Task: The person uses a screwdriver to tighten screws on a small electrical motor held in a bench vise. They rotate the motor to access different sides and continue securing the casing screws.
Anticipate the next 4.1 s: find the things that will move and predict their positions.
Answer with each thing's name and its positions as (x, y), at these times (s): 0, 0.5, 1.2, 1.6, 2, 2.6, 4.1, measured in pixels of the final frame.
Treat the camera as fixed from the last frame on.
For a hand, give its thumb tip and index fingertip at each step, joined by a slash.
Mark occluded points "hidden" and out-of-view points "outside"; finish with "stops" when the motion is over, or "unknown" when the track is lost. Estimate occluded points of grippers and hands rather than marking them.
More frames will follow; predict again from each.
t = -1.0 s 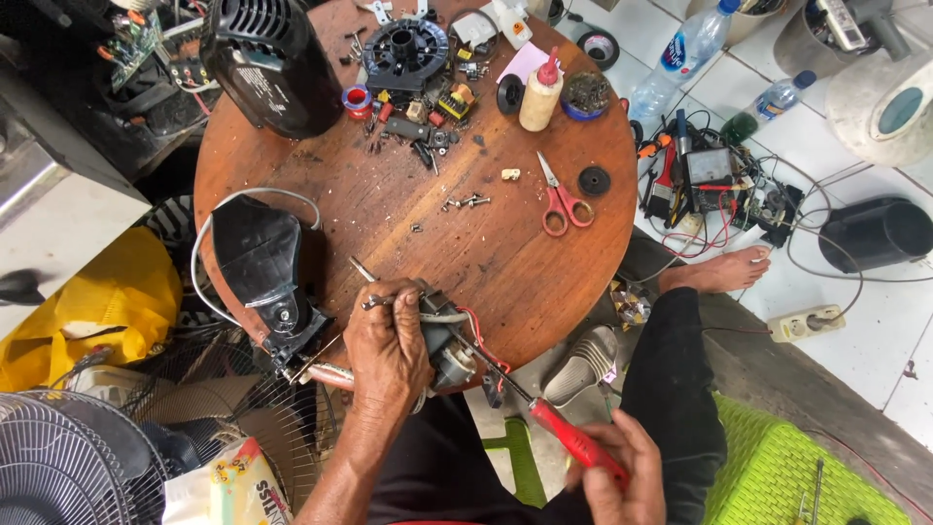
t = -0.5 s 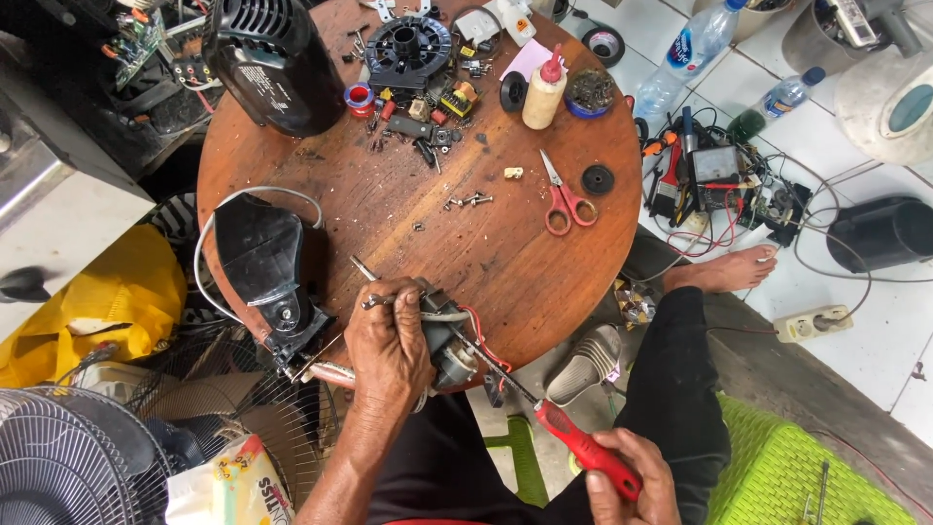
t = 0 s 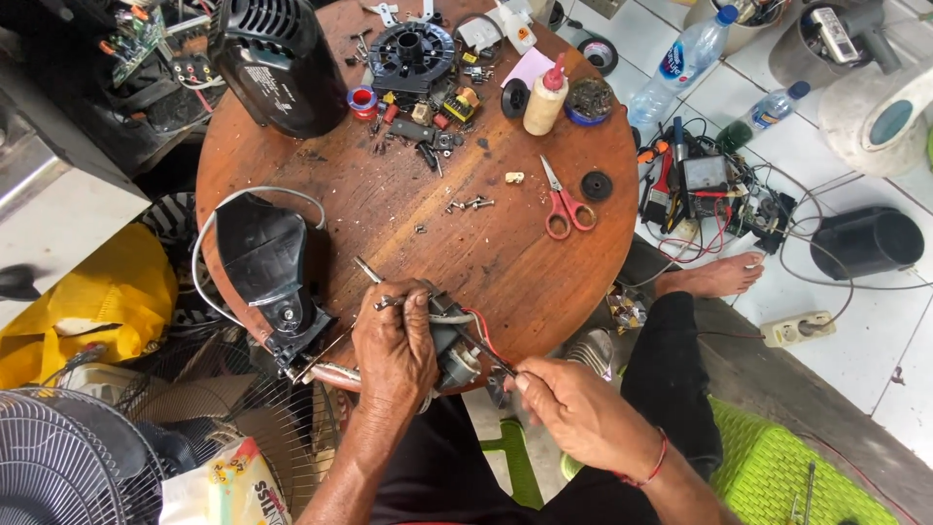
red-handled screwdriver: (506, 367) (497, 359) (492, 352) (493, 366) (496, 369) (471, 307) (496, 327)
small grey electric motor: (449, 347) (446, 344) (447, 346) (446, 345) (444, 342) (427, 334) (442, 337)
small metal wrench: (391, 302) (392, 301) (390, 303) (388, 301) (379, 297) (366, 287) (420, 292)
left hand: (415, 293)/(423, 294) (417, 292)/(424, 294) (415, 294)/(425, 293) (412, 293)/(423, 294) (402, 289)/(420, 289) (380, 289)/(395, 294) (430, 308)/(440, 311)
right hand: (518, 380)/(519, 406) (508, 374)/(505, 360) (505, 372)/(496, 348) (491, 379)/(496, 362) (499, 388)/(502, 365) (460, 315)/(457, 317) (477, 343)/(480, 346)

